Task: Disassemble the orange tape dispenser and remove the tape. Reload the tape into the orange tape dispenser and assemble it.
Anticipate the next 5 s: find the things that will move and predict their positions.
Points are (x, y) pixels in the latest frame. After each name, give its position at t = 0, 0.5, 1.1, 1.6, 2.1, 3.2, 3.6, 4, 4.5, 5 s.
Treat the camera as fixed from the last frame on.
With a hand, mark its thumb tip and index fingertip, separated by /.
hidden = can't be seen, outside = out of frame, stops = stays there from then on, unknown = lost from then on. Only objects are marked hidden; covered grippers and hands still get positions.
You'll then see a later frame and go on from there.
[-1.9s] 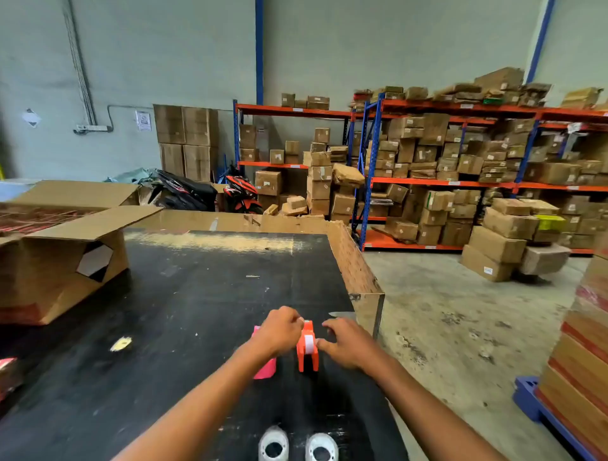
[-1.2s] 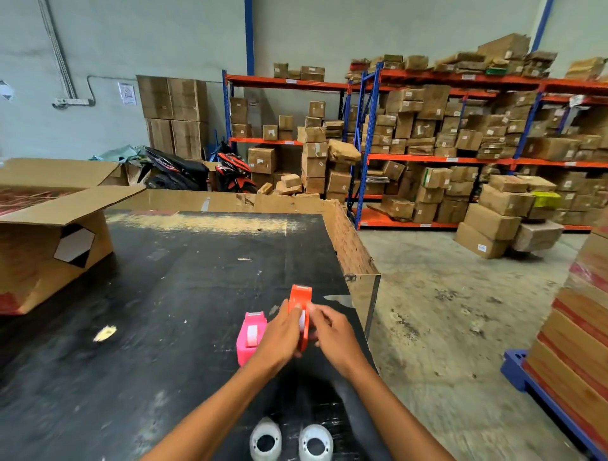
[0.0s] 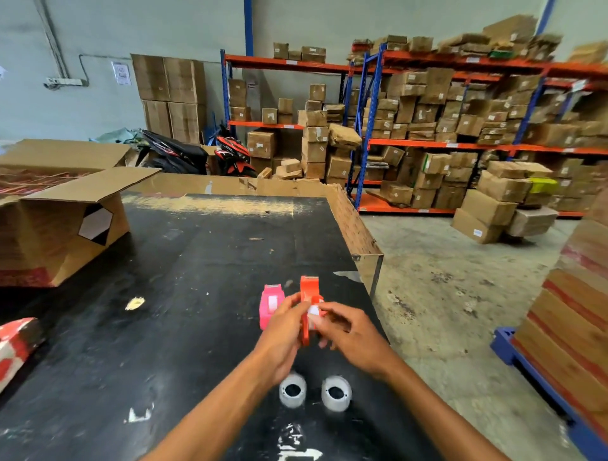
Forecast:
orange tape dispenser body: (308, 304) (300, 365) (246, 394) (262, 320) (259, 295) (307, 291) (303, 290) (298, 289) (300, 292) (304, 294)
orange dispenser side cover: (312, 309) (309, 317) (309, 317) (306, 309) (305, 296) (324, 300) (318, 299) (314, 300) (317, 303) (319, 302)
empty white tape roll: (314, 313) (343, 350) (379, 397) stops
full clear tape roll: (336, 393) (378, 399) (268, 399) (271, 330) (270, 301) (314, 300) (309, 299) (307, 299) (310, 300) (311, 307)
left hand: (311, 298)/(322, 298) (310, 355)/(312, 352) (250, 395)/(264, 385) (262, 320)/(271, 320) (262, 292)/(268, 291) (308, 287)/(317, 278) (304, 282)/(312, 276) (302, 282)/(297, 265) (308, 277)/(306, 258) (315, 292)/(310, 261)
right hand: (310, 317)/(304, 313) (354, 404)/(375, 380) (262, 408)/(262, 386) (302, 294)/(299, 312) (298, 301)/(301, 296) (325, 299)/(317, 286) (320, 286)/(313, 271) (307, 291)/(308, 272) (312, 270)/(311, 268) (312, 253)/(310, 255)

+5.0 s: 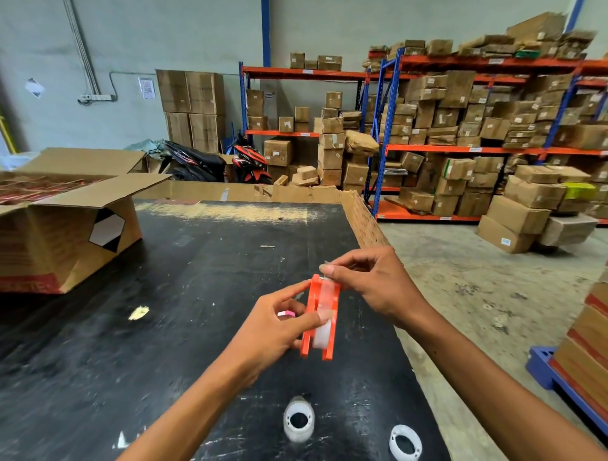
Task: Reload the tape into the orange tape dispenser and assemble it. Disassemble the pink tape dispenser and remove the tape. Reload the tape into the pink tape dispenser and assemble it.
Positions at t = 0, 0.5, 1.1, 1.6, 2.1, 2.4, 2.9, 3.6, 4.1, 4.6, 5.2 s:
orange tape dispenser body: (315, 314) (316, 310) (324, 304) (317, 313) (309, 312) stops
full clear tape roll: (323, 330) (320, 323) (331, 315) (325, 312) hidden hidden hidden (326, 314) stops
full clear tape roll: (298, 419) (298, 419) (298, 419) (298, 419) (298, 419) (298, 419) (298, 419) (298, 419) (298, 419) (268, 385) (267, 355)
empty white tape roll: (280, 318) (280, 318) (280, 318) (281, 318) (282, 318) (283, 304) (297, 328) (315, 374) (338, 436) (349, 440) (349, 440)
small clear plastic spindle: hidden hidden hidden hidden hidden hidden (294, 329) (300, 377) (291, 380) (239, 390) (257, 357)
left hand: (327, 312)/(323, 275) (323, 306)/(326, 283) (328, 303)/(339, 315) (298, 300)/(309, 287) (283, 336)/(276, 330) (281, 337)/(268, 332) (292, 311)/(294, 334) (301, 379)/(309, 390) (285, 374)/(295, 372) (234, 387)/(242, 378) (255, 360)/(264, 348)
right hand: (325, 267)/(324, 269) (336, 265)/(330, 282) (333, 305)/(329, 324) (322, 288)/(318, 282) (282, 324)/(280, 311) (279, 308)/(287, 298) (287, 340)/(291, 317) (295, 381)/(307, 356) (319, 446)/(319, 403) (259, 391)/(266, 344) (263, 372)/(263, 310)

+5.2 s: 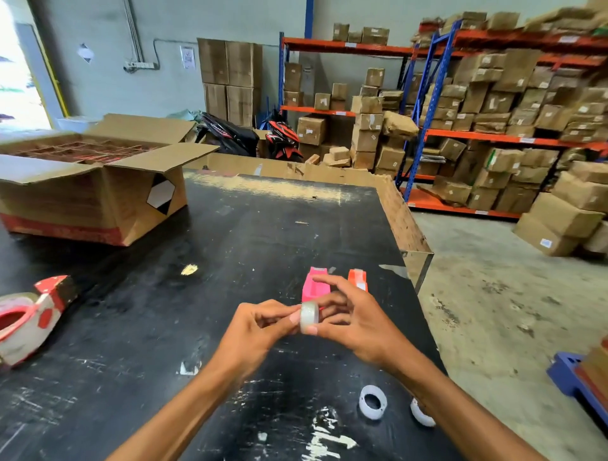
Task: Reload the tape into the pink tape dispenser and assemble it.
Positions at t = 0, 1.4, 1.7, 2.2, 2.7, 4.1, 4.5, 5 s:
full clear tape roll: (309, 317) (317, 278) (319, 279) (316, 285) stops
left hand: (299, 319)/(306, 310) (303, 267)/(318, 274) (299, 280)/(310, 274) (303, 281)/(312, 279) (303, 283)/(309, 279) (308, 283)/(313, 279) (302, 288)/(314, 274) (303, 274)/(304, 253)
right hand: (307, 330)/(309, 277) (311, 274)/(314, 278) (314, 270)/(317, 270) (310, 281)/(317, 288) (311, 285)/(315, 269) (314, 266)/(314, 271) (321, 272)/(322, 275) (346, 254)/(344, 258)

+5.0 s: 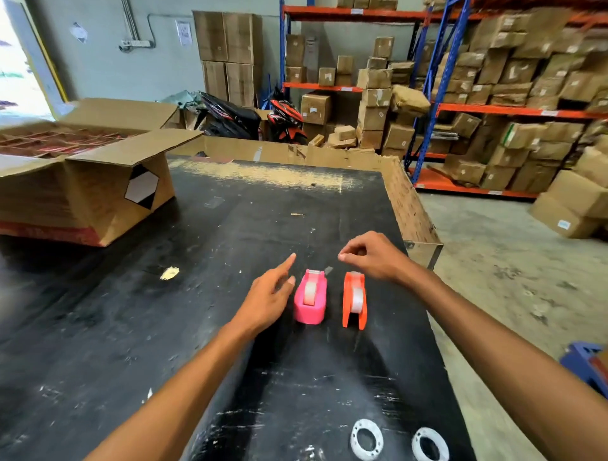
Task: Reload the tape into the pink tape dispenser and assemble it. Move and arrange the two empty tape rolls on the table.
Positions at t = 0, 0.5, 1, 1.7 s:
empty white tape roll: (430, 446) (430, 446) (402, 441) (273, 302)
empty white tape roll: (367, 439) (367, 439) (336, 414) (234, 303)
left hand: (291, 279)/(294, 255) (385, 387)/(389, 358) (343, 433)/(361, 399) (236, 308)/(244, 284)
right hand: (340, 257)/(339, 260) (410, 393)/(410, 379) (380, 448)/(386, 411) (262, 304)/(263, 288)

